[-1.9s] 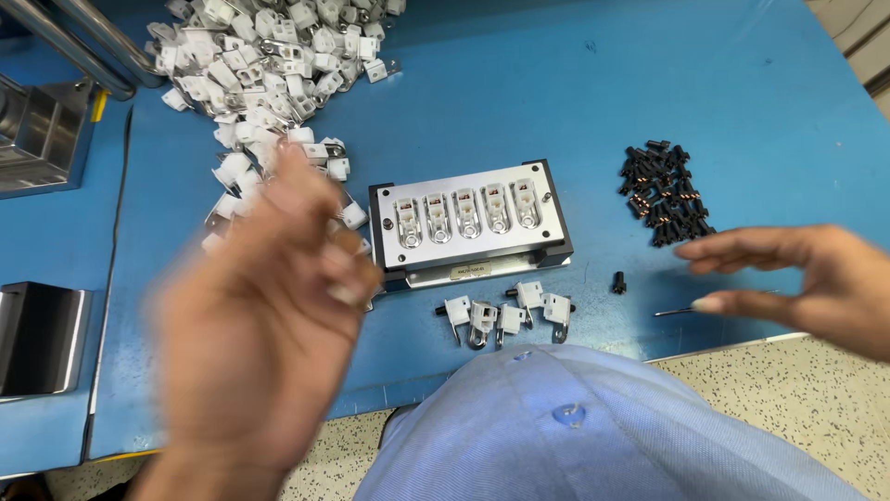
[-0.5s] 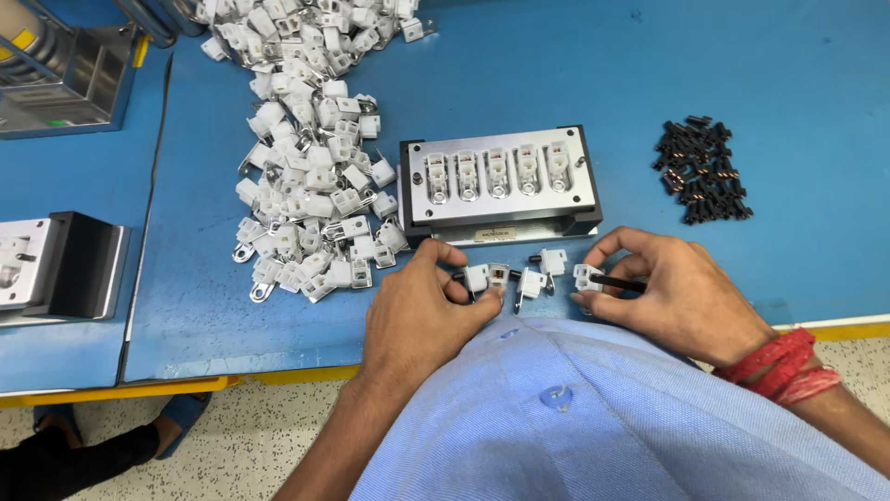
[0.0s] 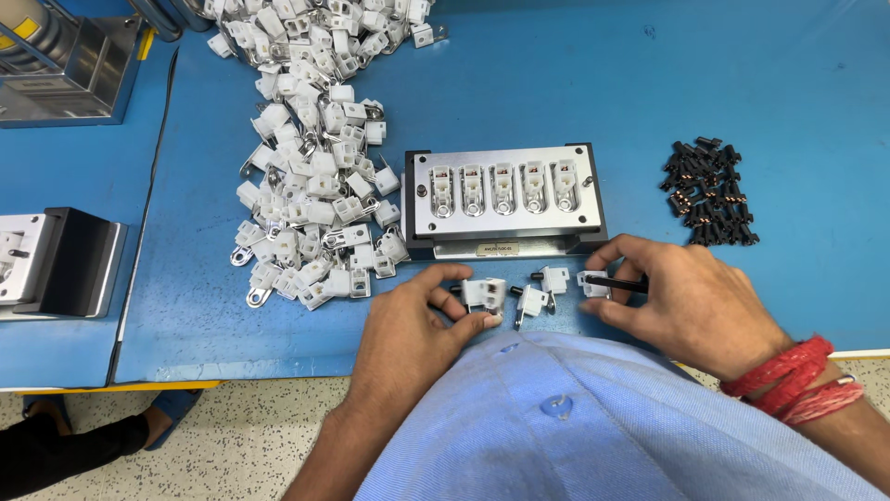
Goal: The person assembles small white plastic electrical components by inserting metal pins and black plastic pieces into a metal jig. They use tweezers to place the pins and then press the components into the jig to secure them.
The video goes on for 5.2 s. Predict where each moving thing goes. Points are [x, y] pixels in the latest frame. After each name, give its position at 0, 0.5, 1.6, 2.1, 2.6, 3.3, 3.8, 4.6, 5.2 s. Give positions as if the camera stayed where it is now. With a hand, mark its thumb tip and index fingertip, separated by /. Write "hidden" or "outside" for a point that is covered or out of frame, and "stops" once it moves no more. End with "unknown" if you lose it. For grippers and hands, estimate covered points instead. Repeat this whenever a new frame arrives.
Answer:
black tweezers: [617, 284] [534, 280] [519, 286] [583, 286] [565, 283] [553, 280] [622, 264] [581, 277] [615, 288]
white plastic component with metal tab: [474, 292] [465, 299] [460, 305] [464, 296] stops
white plastic component with metal tab: [494, 292] [514, 298] [487, 306] [491, 294] stops
white plastic component with metal tab: [531, 301] [531, 301] [531, 301] [531, 301] [536, 297] [526, 298] [515, 299] stops
white plastic component with metal tab: [555, 280] [555, 280] [555, 280] [555, 280] [555, 280] [555, 280] [555, 280] [546, 296] [539, 296]
left hand: [490, 324]/[467, 273] [455, 320]/[455, 279] [462, 330]/[451, 280] [488, 314]/[452, 277] stops
right hand: [586, 313]/[595, 270] [495, 321]/[521, 276] [488, 328]/[486, 273] [538, 343]/[534, 272] [531, 323]/[537, 273] [528, 317]/[526, 275] [576, 299]/[578, 254] [549, 315]/[556, 272] [580, 315]/[589, 275]

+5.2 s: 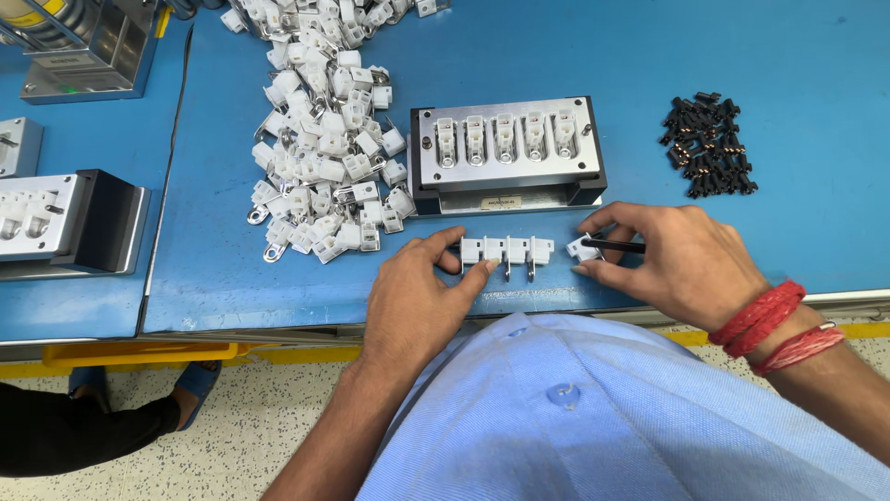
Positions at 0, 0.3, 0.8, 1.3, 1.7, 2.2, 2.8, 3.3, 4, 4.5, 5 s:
black tweezers: [615, 246] [615, 252] [645, 246] [596, 235] [607, 234] [622, 237] [695, 240] [685, 235] [679, 235] [667, 202] [622, 164]
white plastic component with metal tab: [470, 250] [472, 249] [472, 246] [471, 245] [481, 234] [485, 223] stops
white plastic component with metal tab: [492, 249] [495, 248] [496, 246] [493, 244] [503, 232] [508, 224] stops
white plastic component with metal tab: [516, 250] [518, 248] [519, 246] [516, 243] [526, 227] [531, 221] stops
white plastic component with metal tab: [540, 250] [542, 248] [543, 245] [539, 241] [548, 223] [553, 220] stops
white plastic component with metal tab: [583, 249] [571, 250] [606, 254] [561, 240] [567, 220] [573, 216] stops
white plastic component with metal tab: hidden hidden hidden hidden hidden hidden hidden hidden [399, 205] [441, 151] [541, 191]
small black plastic pin: [656, 229] [656, 229] [656, 229] [656, 229] [656, 229] [656, 229] [656, 229] [656, 229] [649, 225] [599, 217] hidden
left hand: [490, 270]/[456, 235] [489, 270]/[457, 234] [487, 269]/[458, 233] [484, 272]/[459, 230] [486, 266]/[464, 218] [478, 256]/[471, 215] [520, 175]/[529, 179] [457, 219]/[463, 214] [404, 222]/[394, 201] [467, 159]/[438, 120] [570, 221]/[568, 178]
right hand: [580, 272]/[590, 236] [569, 266]/[562, 229] [607, 279]/[619, 249] [566, 264]/[563, 229] [579, 244]/[583, 216] [587, 249]/[597, 222] [649, 251]/[672, 214] [638, 237]/[657, 219] [639, 235]/[657, 222] [631, 220]/[619, 204] [567, 202]/[581, 187]

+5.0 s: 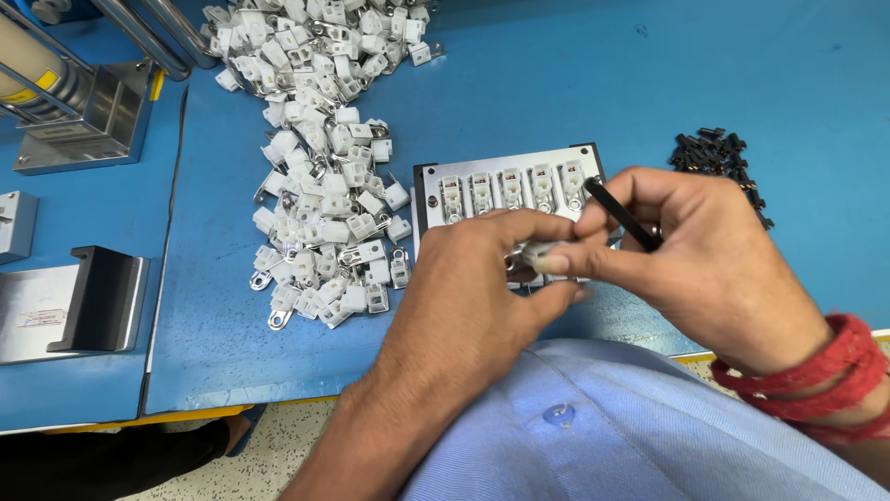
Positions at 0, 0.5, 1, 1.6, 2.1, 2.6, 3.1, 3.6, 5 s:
black tweezers: [622, 216] [730, 242] [740, 198] [674, 250] [664, 247] [649, 247] [699, 266] [683, 263] hidden
white plastic component with metal tab: [479, 274] [479, 274] [479, 274] [479, 274] [479, 274] [477, 277] hidden hidden [458, 264]
white plastic component with metal tab: [537, 257] [542, 269] [536, 256] [625, 268] [608, 261] [600, 259] [588, 247] stops
silver five-slot jig plate: [512, 193] [512, 193] [512, 193] [512, 193] [512, 193] [512, 193] [512, 193] [476, 158] outside
left hand: [570, 288]/[565, 237] [558, 292]/[544, 254] [548, 289]/[542, 231] [533, 316]/[499, 239] [491, 329]/[451, 276] [499, 323]/[461, 267] [485, 231]/[501, 235] [458, 176]/[480, 182] outside
right hand: [566, 258]/[580, 239] [676, 268]/[691, 246] [681, 216]/[650, 191] [619, 297]/[628, 253] [617, 274]/[633, 255] [608, 269]/[620, 260] [661, 265]/[667, 256] [647, 258]/[657, 258] [690, 219]/[699, 219]

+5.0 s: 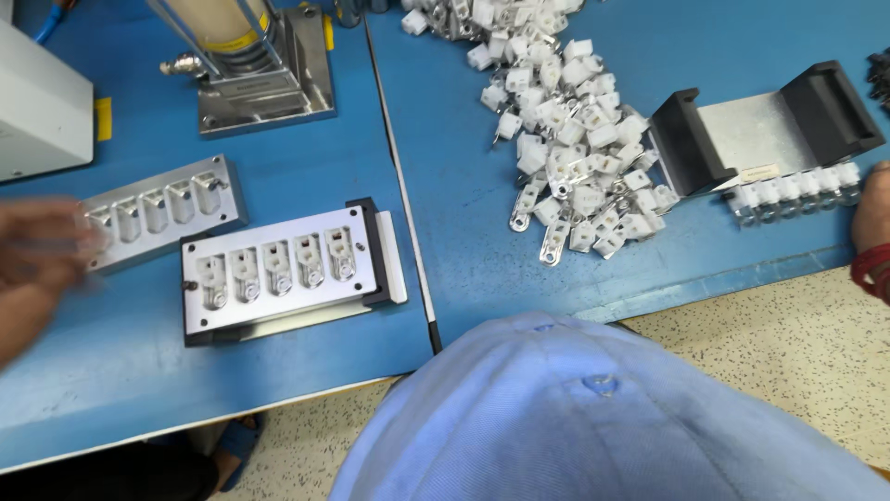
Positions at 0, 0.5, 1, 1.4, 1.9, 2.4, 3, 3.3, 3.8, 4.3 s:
black tweezers: hidden outside outside outside outside [885, 195] outside outside outside outside
silver five-slot jig plate: [156, 213] [178, 197] [453, 53] [764, 128] [776, 124] stops
white plastic component with metal tab: hidden hidden hidden hidden hidden [647, 234] [663, 226] [760, 213] outside [877, 178]
left hand: [114, 259]/[112, 223] [199, 254]/[181, 166] [534, 162]/[487, 33] [776, 188]/[770, 74] [780, 165]/[786, 103] [669, 259]/[659, 215] [678, 244]/[668, 212] [768, 231]/[740, 206] outside/[870, 165] [859, 203]/[844, 179]
right hand: [864, 165]/[861, 167] [879, 175]/outside [886, 172]/outside [875, 167]/[864, 174] [883, 210]/[864, 183] [845, 215]/[860, 170] outside outside outside outside

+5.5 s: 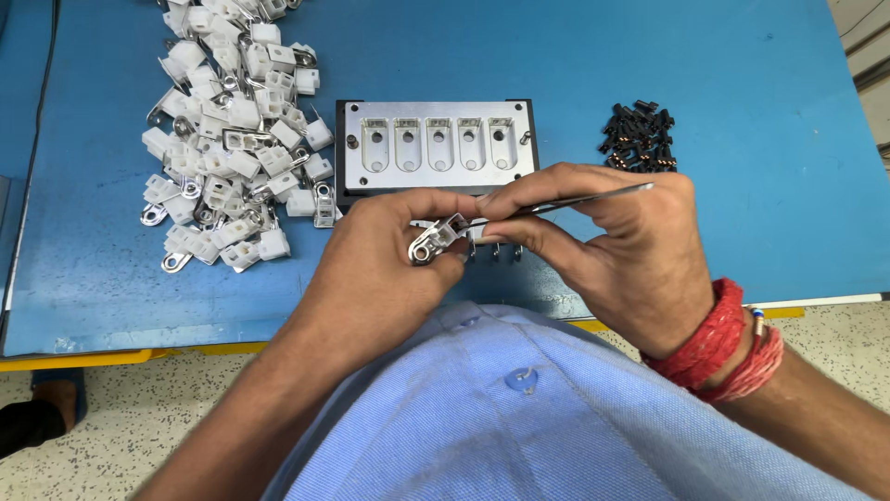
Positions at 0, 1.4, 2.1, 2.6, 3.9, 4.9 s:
black tweezers: [559, 205] [646, 151] [527, 173] [557, 235] [635, 224] [617, 126]
white plastic component with metal tab: [444, 235] [376, 139] stops
white plastic component with metal tab: hidden [311, 219] [453, 226] [456, 238] [423, 136] [423, 136]
left hand: [460, 256]/[478, 217] [319, 242]/[326, 214] [469, 249]/[484, 192] [466, 266]/[468, 229] [314, 114]/[283, 77] [222, 65]/[216, 55]
right hand: [499, 233]/[500, 213] [609, 178]/[629, 179] [471, 243]/[495, 217] [522, 259]/[517, 235] [603, 236]/[596, 220] [582, 145]/[606, 130]

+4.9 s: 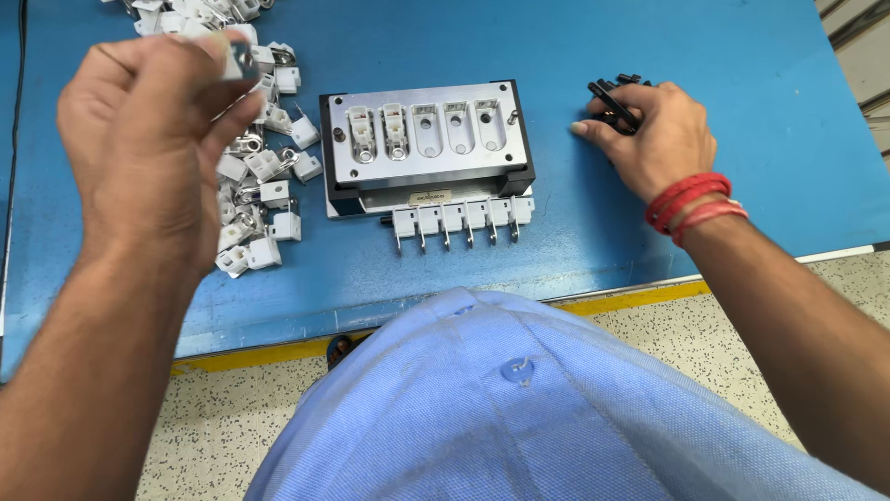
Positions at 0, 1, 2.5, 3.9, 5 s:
black tweezers: [615, 106] [548, 192] [526, 222] [729, 153] [589, 191]
white plastic component with metal tab: [234, 58] [471, 216] [433, 227] [457, 123] [457, 123]
left hand: [209, 56]/[202, 47] [486, 231]/[484, 192] [450, 246]/[453, 212] [362, 91]/[358, 58] [384, 195]/[410, 150]
right hand: [580, 128]/[604, 111] [513, 225]/[519, 218] [500, 234]/[497, 213] [697, 158]/[699, 140] [540, 215]/[539, 197]

